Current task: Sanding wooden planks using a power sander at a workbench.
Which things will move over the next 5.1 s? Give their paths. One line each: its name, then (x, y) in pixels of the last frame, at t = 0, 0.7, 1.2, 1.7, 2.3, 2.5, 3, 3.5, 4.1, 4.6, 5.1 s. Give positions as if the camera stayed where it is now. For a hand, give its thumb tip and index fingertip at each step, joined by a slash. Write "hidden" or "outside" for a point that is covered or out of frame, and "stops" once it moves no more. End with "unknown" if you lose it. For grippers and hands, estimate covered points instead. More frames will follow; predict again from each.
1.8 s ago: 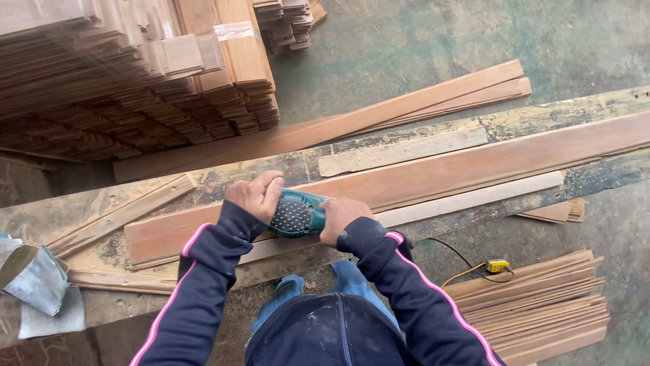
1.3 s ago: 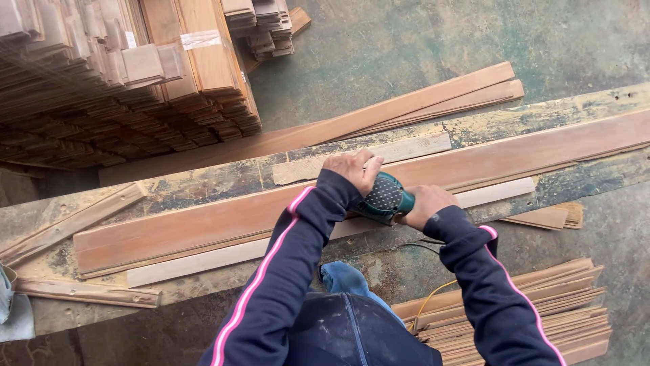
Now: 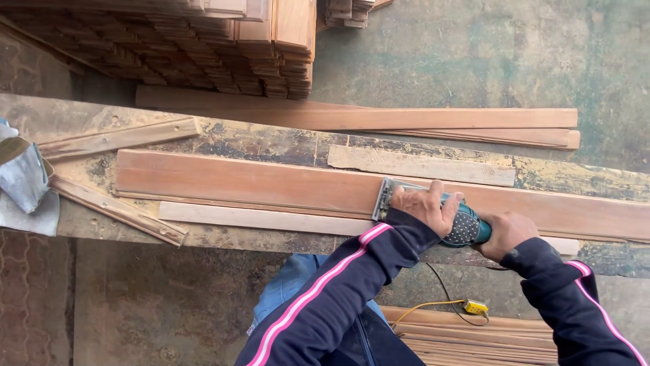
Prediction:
teal power sander: (454, 222) (268, 199) (367, 209) (537, 224) (587, 228) (554, 222) (435, 213) (393, 205) (546, 229) (481, 226) (466, 217)
left hand: (459, 197)/(438, 194) (251, 163)/(249, 158) (358, 176)/(349, 173) (552, 198)/(524, 198) (612, 208)/(580, 206) (574, 203)/(545, 203) (432, 188)/(415, 188) (382, 180)/(368, 181) (557, 205)/(531, 198) (494, 194)/(473, 189) (490, 183)/(476, 182)
right hand: (472, 242)/(475, 225) (311, 212)/(305, 197) (383, 231)/(391, 212) (545, 244)/(549, 227) (595, 247)/(599, 231) (568, 243)/(567, 225) (453, 228)/(454, 209) (412, 221)/(412, 202) (556, 250)/(567, 237) (484, 251)/(499, 242) (461, 243)/(475, 234)

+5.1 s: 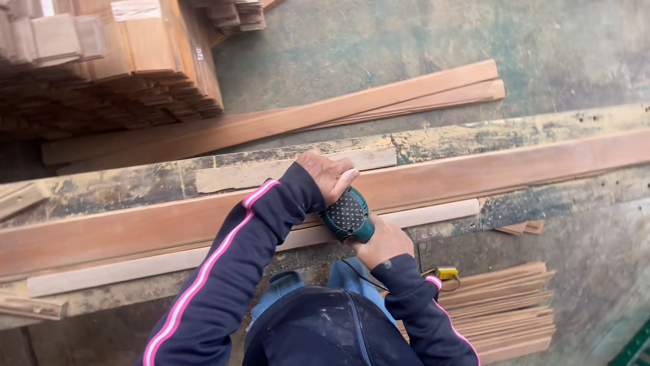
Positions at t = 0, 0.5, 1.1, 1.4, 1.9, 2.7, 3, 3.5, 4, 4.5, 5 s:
teal power sander: (345, 213) (443, 203) (488, 196) (508, 192) (516, 186) (448, 190) (422, 199) (363, 215) (313, 219) (269, 221) (236, 229)
left hand: (356, 174)/(349, 174) (481, 169)/(459, 166) (527, 160)/(499, 160) (551, 153)/(519, 155) (559, 146)/(526, 149) (480, 149)/(454, 155) (452, 157)/(428, 162) (386, 172)/(369, 175) (328, 176)/(316, 179) (273, 176)/(268, 178) (230, 184)/(229, 188)
right hand: (346, 242)/(364, 227) (431, 227)/(448, 223) (475, 217)/(489, 213) (494, 211)/(508, 209) (503, 207)/(517, 205) (439, 215)/(456, 209) (413, 223)/(433, 216) (356, 242)/(378, 232) (312, 247)/(333, 235) (274, 251)/(294, 236) (245, 257)/(264, 240)

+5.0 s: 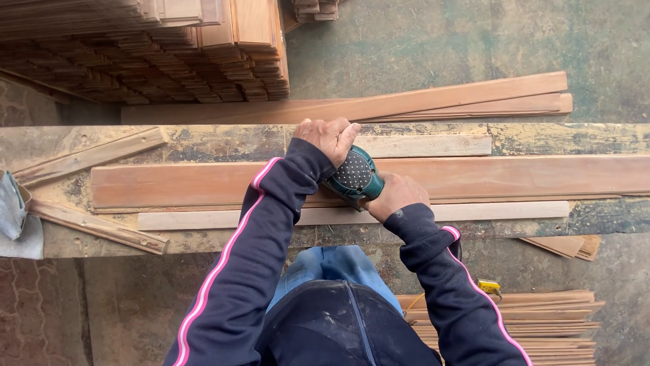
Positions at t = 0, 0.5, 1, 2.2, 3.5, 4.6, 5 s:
teal power sander: (352, 175) (339, 174) (297, 164) (183, 164) (91, 177) (268, 162) (352, 164)
left hand: (358, 128)/(347, 137) (340, 127)/(332, 135) (301, 115)/(294, 126) (174, 115)/(176, 127) (60, 134)/(79, 140) (263, 114)/(260, 125) (362, 115)/(348, 126)
right hand: (360, 203)/(375, 190) (344, 202)/(360, 189) (299, 195)/(318, 182) (189, 194)/(212, 181) (128, 209)/(137, 197) (278, 190)/(296, 176) (347, 189)/(370, 180)

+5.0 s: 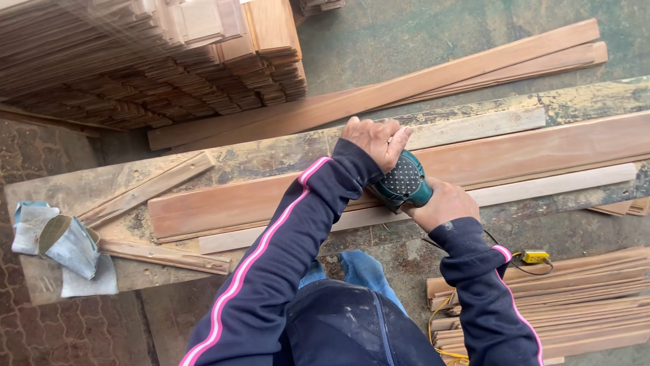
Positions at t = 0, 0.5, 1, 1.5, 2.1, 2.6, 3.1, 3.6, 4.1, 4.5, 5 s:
teal power sander: (401, 180) (426, 176) (370, 184) (283, 205) (176, 233) (131, 250) (139, 248) (183, 236) (138, 248) (243, 218) (287, 211)
left hand: (410, 130)/(392, 141) (442, 126)/(420, 138) (374, 135)/(361, 146) (273, 160)/(270, 169) (149, 195)/(158, 197) (96, 214)/(109, 215) (106, 210)/(118, 217) (156, 196)/(165, 203) (98, 214)/(116, 216) (225, 173)/(230, 178) (281, 166)/(275, 174)
right hand: (399, 206)/(419, 192) (424, 204)/(447, 194) (372, 211)/(392, 195) (291, 232)/(311, 214) (195, 258)/(213, 236) (158, 271)/(171, 249) (169, 269)/(178, 250) (199, 261)/(217, 240) (182, 267)/(186, 253) (260, 244)/(274, 227) (292, 239)/(312, 222)

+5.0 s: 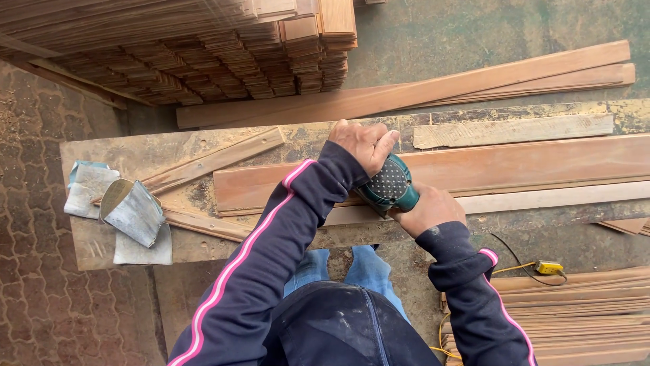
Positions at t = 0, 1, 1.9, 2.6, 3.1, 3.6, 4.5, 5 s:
teal power sander: (387, 183) (233, 209) (395, 178) (271, 201) (278, 195) (428, 181) outside (619, 161)
left hand: (396, 135)/(380, 145) (213, 168)/(217, 175) (404, 130)/(389, 140) (255, 159)/(256, 166) (260, 153)/(266, 155) (435, 136)/(421, 145) outside outside/(617, 123)
right hand: (388, 212)/(404, 197) (268, 235)/(275, 222) (395, 206)/(411, 191) (294, 227)/(305, 212) (310, 225)/(313, 213) (448, 211)/(449, 201) (641, 183)/(649, 175) (617, 190)/(625, 179)

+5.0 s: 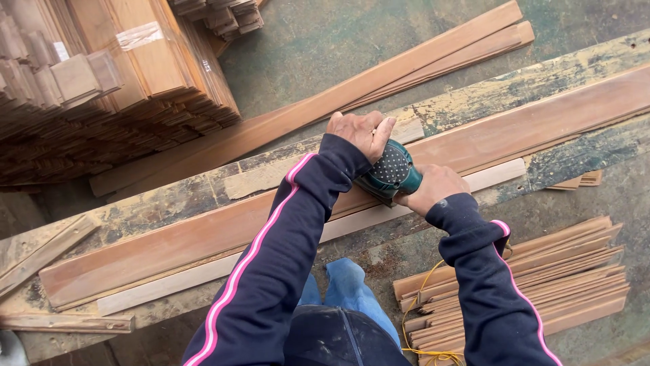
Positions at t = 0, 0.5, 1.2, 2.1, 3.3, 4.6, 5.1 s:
teal power sander: (389, 170) (276, 212) (225, 243) (235, 239) (170, 259) (270, 233) (143, 265)
left hand: (392, 121)/(378, 132) (261, 172)/(259, 179) (203, 203)/(204, 210) (212, 200)/(215, 206) (136, 222)/(145, 229) (256, 188)/(255, 194) (116, 226)/(128, 226)
right hand: (395, 200)/(411, 183) (293, 239)/(307, 218) (243, 269)/(258, 248) (249, 263)/(270, 242) (188, 282)/(206, 260) (278, 259)/(299, 241) (157, 291)/(187, 274)

